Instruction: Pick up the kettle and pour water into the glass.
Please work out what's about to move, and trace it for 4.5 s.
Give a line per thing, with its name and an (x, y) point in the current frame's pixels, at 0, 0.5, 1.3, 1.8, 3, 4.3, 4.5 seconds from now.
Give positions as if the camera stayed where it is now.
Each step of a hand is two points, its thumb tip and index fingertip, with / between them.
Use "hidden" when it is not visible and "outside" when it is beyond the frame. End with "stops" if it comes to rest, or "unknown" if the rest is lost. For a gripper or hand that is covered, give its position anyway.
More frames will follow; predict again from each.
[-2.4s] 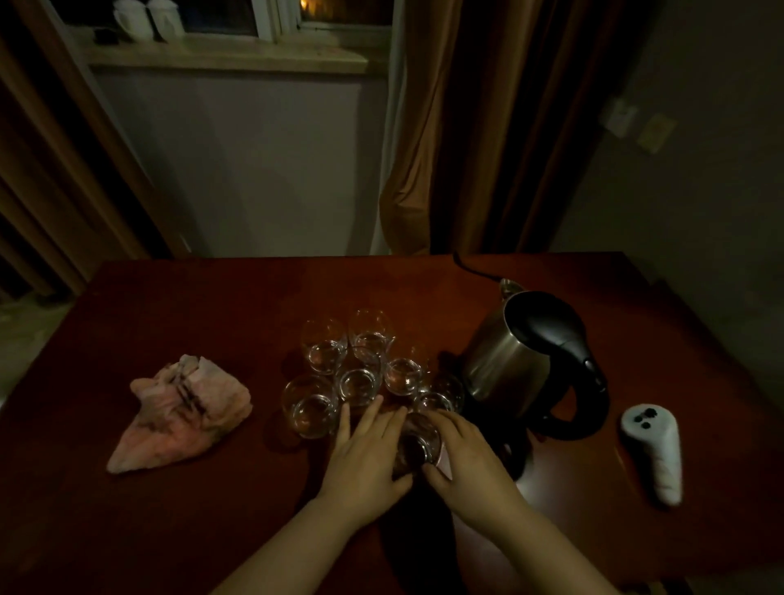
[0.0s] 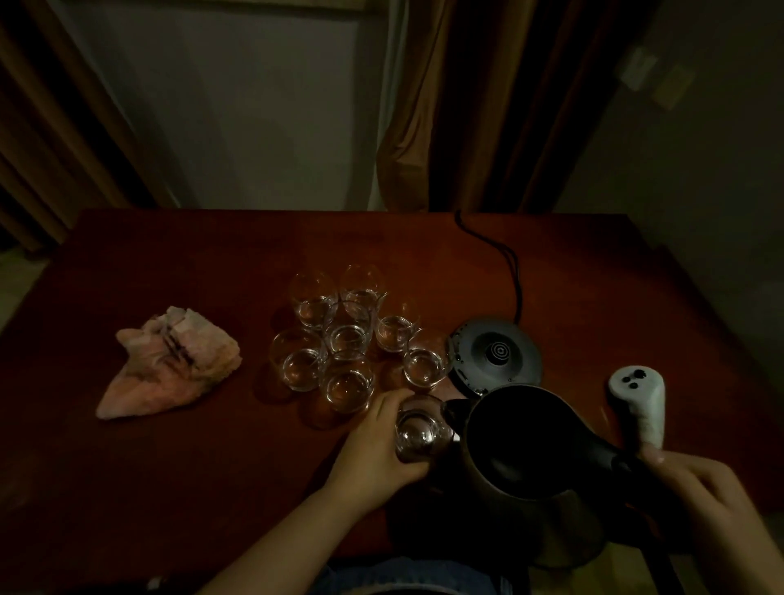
steel electric kettle with black lid and handle: (539, 476) (534, 478) (535, 475) (541, 480) (547, 421) (486, 434) (486, 431)
clear drinking glass: (420, 428) (415, 420) (415, 424) (419, 428) (354, 455) (275, 454) (275, 454)
clear drinking glass: (348, 384) (348, 384) (348, 384) (348, 384) (348, 384) (355, 386) (364, 388)
left hand: (434, 462)/(421, 388) (427, 453)/(411, 384) (425, 449)/(404, 379) (432, 449)/(409, 383) (368, 489)/(342, 416) (367, 400)/(330, 329) (369, 418)/(339, 349)
right hand: (665, 501)/(609, 481) (634, 480)/(585, 479) (595, 433)/(636, 508) (612, 444)/(627, 509) (661, 413)/(613, 449) (575, 419)/(550, 467) (581, 417)/(560, 465)

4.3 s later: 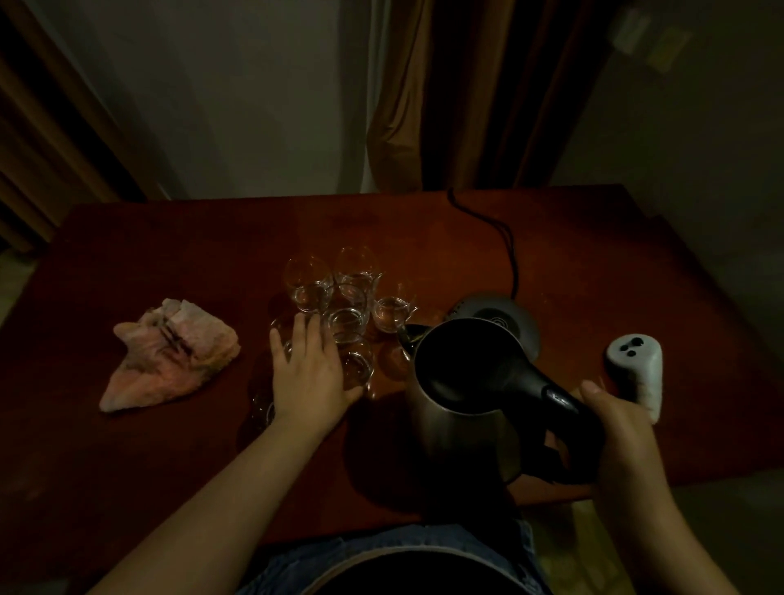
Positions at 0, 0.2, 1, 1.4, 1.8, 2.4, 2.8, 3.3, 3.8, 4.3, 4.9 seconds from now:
steel electric kettle with black lid and handle: (484, 405) (484, 402) (503, 424) (501, 426) (503, 434) (500, 433) (500, 435) (501, 430) (499, 427) (508, 425) (547, 422)
clear drinking glass: (354, 366) (363, 367) (390, 375) (384, 380) (384, 381) (384, 382) (382, 386) (360, 395) (347, 406) (335, 402) (335, 402)
clear drinking glass: (284, 337) (284, 337) (284, 337) (284, 337) (284, 337) (284, 337) (284, 337) (284, 337) (284, 337) (293, 331) (411, 368)
left hand: (367, 380)/(326, 312) (370, 397)/(336, 331) (410, 395)/(377, 335) (408, 395)/(370, 341) (403, 401)/(365, 344) (402, 397)/(376, 351) (400, 404)/(366, 338) (383, 419)/(342, 359) (376, 421)/(328, 350) (323, 337)/(261, 309) (433, 402)/(399, 330)
right hand: (571, 384)/(548, 433) (576, 381)/(558, 431) (571, 382)/(559, 424) (550, 368)/(552, 405) (554, 387)/(545, 415) (545, 374)/(541, 410) (552, 387)/(558, 414) (559, 386)/(595, 450) (571, 384)/(606, 446) (594, 398)/(597, 445) (651, 363)/(627, 417)

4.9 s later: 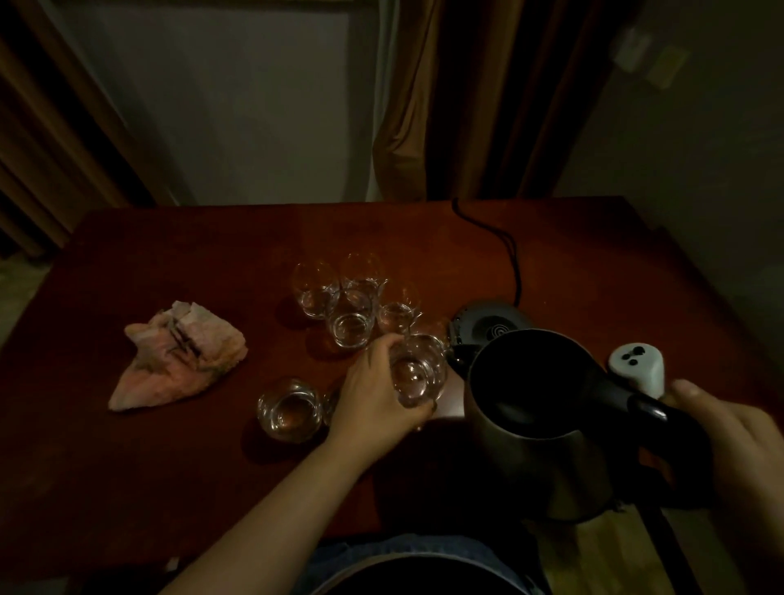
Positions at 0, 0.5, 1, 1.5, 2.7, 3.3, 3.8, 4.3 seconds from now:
steel electric kettle with black lid and handle: (549, 423) (551, 448) (554, 446) (548, 439) (515, 408) (522, 406) (539, 405) (526, 405)
clear drinking glass: (416, 369) (422, 392) (421, 388) (418, 381) (295, 342) (302, 341) stops
clear drinking glass: (430, 334) (430, 334) (430, 334) (430, 334) (430, 334) (430, 334) (438, 344) (415, 355)
left hand: (436, 405)/(404, 334) (438, 410)/(416, 347) (440, 407)/(414, 348) (439, 403)/(407, 341) (315, 358)/(279, 307) (398, 326)/(378, 287) (420, 352)/(410, 310) (430, 378)/(399, 314)
right hand: (649, 365)/(627, 419) (653, 418)/(620, 438) (602, 376)/(595, 428) (602, 379)/(588, 414) (609, 387)/(588, 434) (606, 371)/(587, 427) (611, 385)/(624, 410) (582, 353)/(572, 392)

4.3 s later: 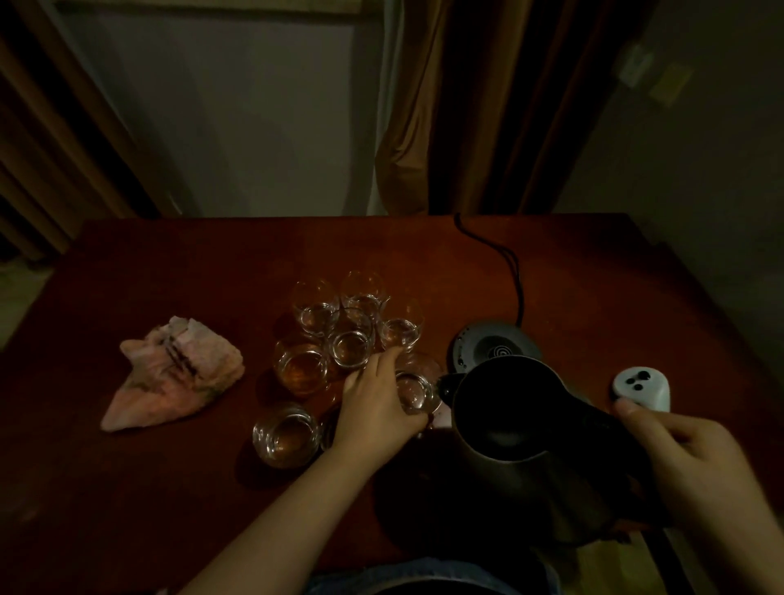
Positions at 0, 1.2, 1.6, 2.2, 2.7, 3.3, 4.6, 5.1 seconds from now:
steel electric kettle with black lid and handle: (532, 447) (533, 440) (533, 430) (534, 436) (537, 412) (523, 380) (537, 371) (532, 377)
clear drinking glass: (416, 384) (411, 396) (410, 397) (411, 399) (414, 418) (408, 428) stops
clear drinking glass: (349, 343) (349, 343) (349, 343) (349, 343) (349, 343) (353, 338) (400, 346) (401, 350)
left hand: (431, 405)/(400, 337) (426, 416)/(395, 356) (424, 416)/(395, 355) (422, 416)/(396, 357) (421, 438)/(401, 374) (372, 346)/(329, 300) (425, 374)/(391, 315) (412, 378)/(391, 312)
right hand: (592, 394)/(581, 434) (583, 385)/(586, 430) (582, 374)/(584, 421) (613, 405)/(591, 432) (619, 391)/(609, 432) (606, 341)/(576, 395) (612, 314)/(594, 363) (568, 303)/(565, 348)

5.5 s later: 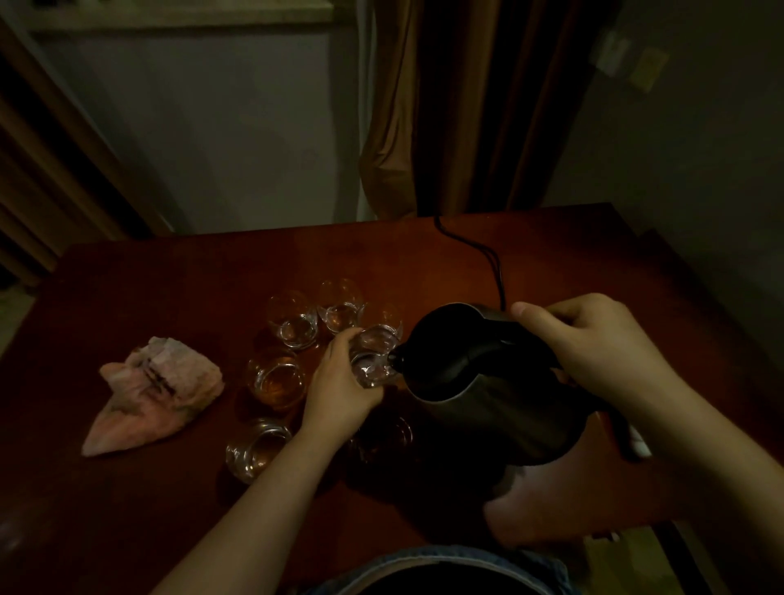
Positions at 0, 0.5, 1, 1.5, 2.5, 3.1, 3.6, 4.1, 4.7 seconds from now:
steel electric kettle with black lid and handle: (494, 383) (496, 375) (494, 371) (491, 373) (482, 379) (491, 371) (507, 365) (516, 371) (515, 372)
clear drinking glass: (374, 357) (375, 357) (374, 359) (372, 358) (341, 359) hidden hidden (325, 363) (325, 363)
clear drinking glass: (385, 321) (385, 321) (385, 321) (385, 321) (385, 321) (385, 321) (388, 333) (393, 356) (393, 357)
left hand: (387, 385)/(363, 327) (388, 388)/(365, 327) (380, 391)/(360, 327) (382, 388)/(360, 328) (362, 378)/(321, 328) (385, 351)/(387, 273) (407, 355)/(364, 293) (395, 382)/(378, 315) (404, 383)/(382, 318)
right hand: (506, 300)/(522, 351) (503, 294)/(516, 340) (492, 294)/(514, 336) (491, 297)/(513, 336) (532, 317)/(532, 366) (549, 321)/(536, 357) (571, 308)/(561, 359) (542, 294)/(536, 342) (526, 302)/(533, 337)

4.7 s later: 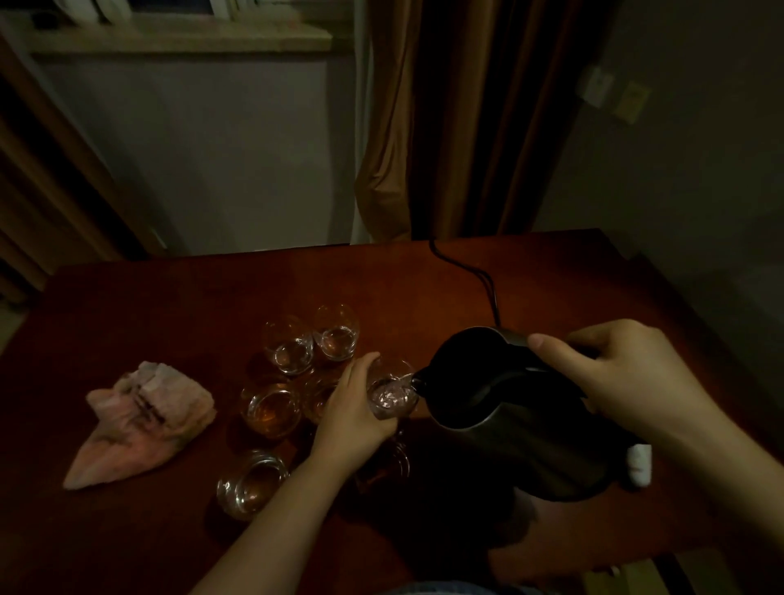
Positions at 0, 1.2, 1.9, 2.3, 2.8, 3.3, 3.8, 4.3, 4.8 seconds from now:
steel electric kettle with black lid and handle: (517, 412) (512, 416) (521, 411) (511, 405) (492, 359) (470, 335) (492, 351) (504, 359) (503, 363)
clear drinking glass: (289, 347) (289, 347) (289, 347) (296, 340) (288, 326) (359, 349) (373, 369) (373, 366) (369, 362)
left hand: (401, 412)/(379, 345) (408, 403)/(376, 338) (405, 409)/(378, 350) (319, 336)/(265, 297) (316, 345)/(263, 300) (374, 380)/(346, 313) (389, 396)/(363, 325) (395, 393)/(365, 324) (394, 392)/(359, 325)
right hand: (528, 343)/(534, 375) (551, 354)/(546, 384) (585, 368)/(568, 399) (575, 364)/(574, 400) (547, 307)/(536, 330) (501, 253)/(502, 299) (508, 269)/(530, 316) (539, 284)/(553, 318) (545, 296)/(551, 326)

